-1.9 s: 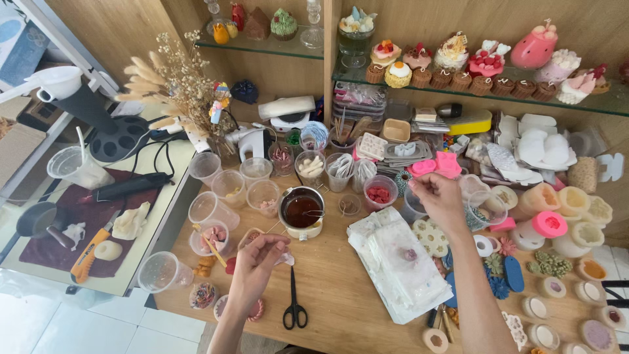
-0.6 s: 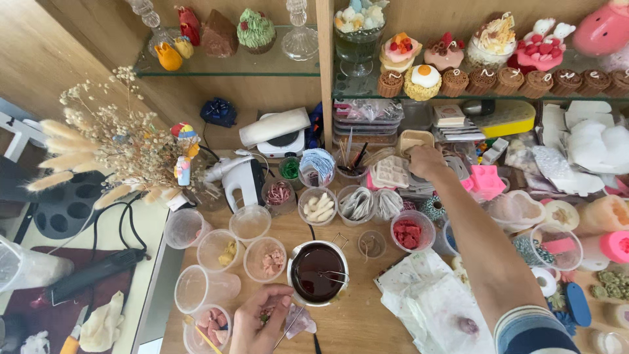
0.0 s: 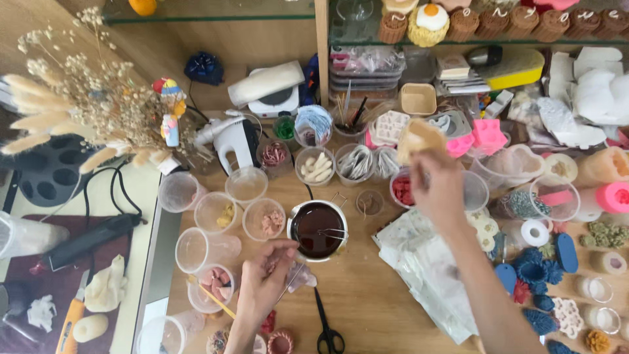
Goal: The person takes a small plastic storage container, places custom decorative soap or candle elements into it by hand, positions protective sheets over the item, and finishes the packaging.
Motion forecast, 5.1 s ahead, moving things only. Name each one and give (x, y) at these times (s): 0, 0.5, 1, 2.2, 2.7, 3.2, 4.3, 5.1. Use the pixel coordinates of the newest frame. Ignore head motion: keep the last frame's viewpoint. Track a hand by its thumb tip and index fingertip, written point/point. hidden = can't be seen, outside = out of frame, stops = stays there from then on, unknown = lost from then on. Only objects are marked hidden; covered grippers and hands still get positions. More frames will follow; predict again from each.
small square beige tray: (421, 141) (359, 284) (364, 278) stops
small square beige tray: (419, 98) (419, 98) (419, 98) (412, 91) (384, 314) (383, 328) hidden (384, 320)
left hand: (292, 254)/(295, 248) (293, 267)/(295, 258) (308, 270)/(311, 263) (292, 312)/(289, 305) (297, 335)/(294, 326) outside outside outside
right hand: (417, 167)/(415, 164) (359, 317)/(354, 304) (394, 253)/(395, 249) (413, 110)/(412, 101) (386, 335)/(385, 327) outside/(381, 350) (49, 346)/(67, 335) outside

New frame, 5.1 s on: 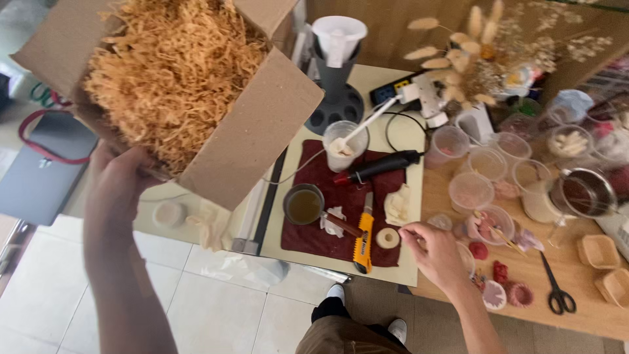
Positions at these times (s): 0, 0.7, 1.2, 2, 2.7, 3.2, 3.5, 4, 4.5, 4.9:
cardboard box of shredded paper: (175, 87) (546, 289) (617, 329) outside outside outside outside stops
left hand: (144, 154)/(145, 132) (550, 352)/(531, 291) outside/(620, 337) outside outside outside outside outside outside outside
right hand: (401, 236)/(401, 233) outside outside outside outside outside outside outside outside outside

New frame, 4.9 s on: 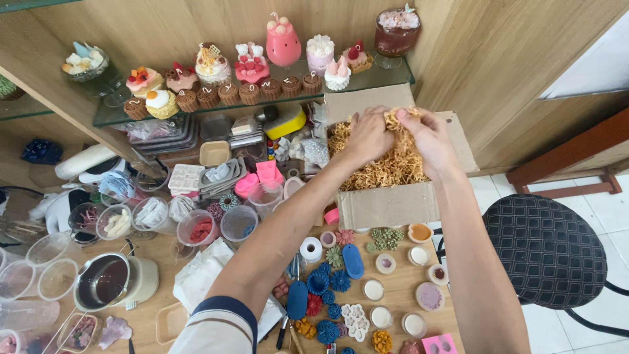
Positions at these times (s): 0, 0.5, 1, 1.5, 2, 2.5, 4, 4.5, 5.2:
clump of shredded paper: (401, 118) (451, 120) (291, 225) hidden hidden hidden hidden hidden (179, 314)
left hand: (386, 140)/(398, 113) (364, 152)/(366, 103) (279, 203)/(311, 184) (192, 327)/(213, 284) outside/(170, 340) outside outside/(37, 351) outside/(124, 326) (164, 317)/(168, 309)
right hand: (401, 113)/(398, 111) (460, 98)/(458, 101) (288, 239)/(274, 207) outside/(183, 345) outside/(115, 344) (284, 285)/(283, 276) outside/(59, 344) outside/(67, 342) (162, 345)/(172, 337)

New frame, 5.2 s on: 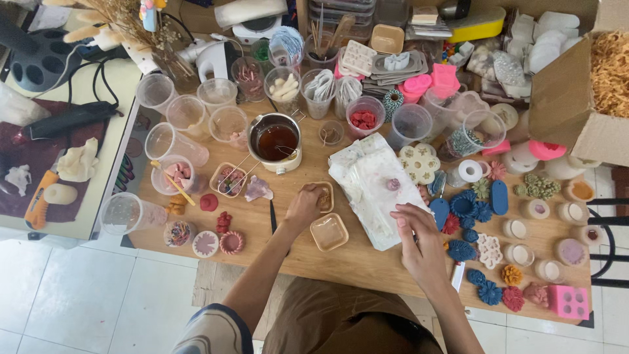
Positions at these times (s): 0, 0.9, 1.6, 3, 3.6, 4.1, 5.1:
left hand: (318, 197)/(320, 191) (311, 200)/(311, 199) (308, 204)/(316, 197) outside outside outside outside
right hand: (402, 219)/(394, 215) (393, 230)/(390, 226) (388, 239)/(387, 233) outside outside outside outside

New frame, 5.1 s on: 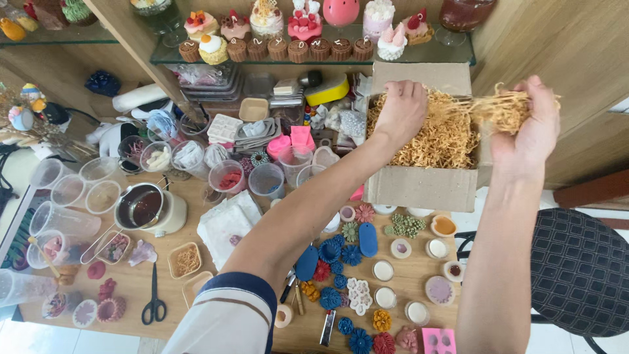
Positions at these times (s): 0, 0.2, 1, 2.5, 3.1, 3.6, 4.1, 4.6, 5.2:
small square beige tray: (196, 289) (196, 289) (196, 289) (196, 289) (196, 289) (199, 287) (215, 288) (208, 287) (217, 290)
clump of shredded paper: (505, 109) (503, 109) (451, 106) (302, 201) (178, 299) (192, 289) (204, 293) (200, 286) (210, 290)
left hand: (416, 113)/(409, 97) (395, 121)/(391, 107) (421, 111)/(429, 99) (283, 176)/(314, 156) (169, 273)/(171, 290) (180, 289)/(184, 284) (195, 304)/(195, 294) (191, 310)/(193, 298) (193, 317)/(199, 303)
right hand: (523, 84)/(529, 96) (545, 66)/(528, 95) (460, 86)/(445, 101) (302, 191)/(296, 154) (178, 278)/(182, 251) (197, 301)/(193, 296) (205, 309)/(211, 297) (202, 312)/(206, 299) (210, 313)/(216, 299)

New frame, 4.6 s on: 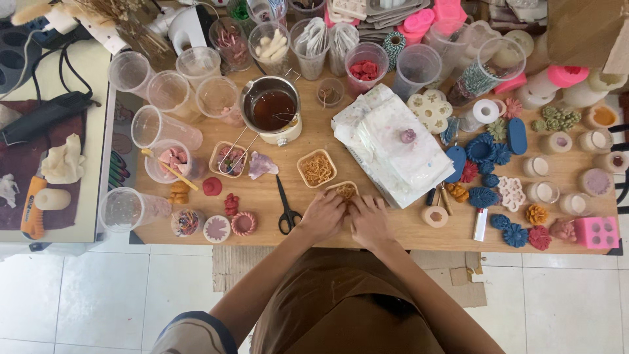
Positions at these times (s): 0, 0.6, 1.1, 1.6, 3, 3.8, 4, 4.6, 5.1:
small square beige tray: (343, 197) (346, 200) (346, 202) (340, 198) (486, 193) (485, 205) (448, 210) (287, 224) (321, 179)
clump of shredded paper: (345, 195) (347, 200) (346, 201) (340, 199) (500, 193) (486, 222) (448, 230) (298, 238) (330, 196)
blue daisy-shaped candle: (515, 235) (515, 235) (515, 235) (515, 235) (531, 236) (488, 204) (448, 208) (288, 221) (319, 178)
left hand: (344, 218)/(342, 207) (341, 225)/(341, 212) (335, 224)/(336, 203) (328, 200)/(321, 190) (473, 169)/(496, 171) (468, 184)/(491, 182) (437, 194)/(450, 188) (257, 227)/(279, 207) (293, 170)/(317, 159)
right hand: (352, 220)/(351, 208) (347, 222)/(350, 209) (354, 230)/(348, 211) (350, 225)/(341, 209) (536, 248)/(554, 219) (510, 232)/(520, 191) (463, 230)/(467, 196) (407, 185)/(405, 178) (505, 176)/(503, 171)

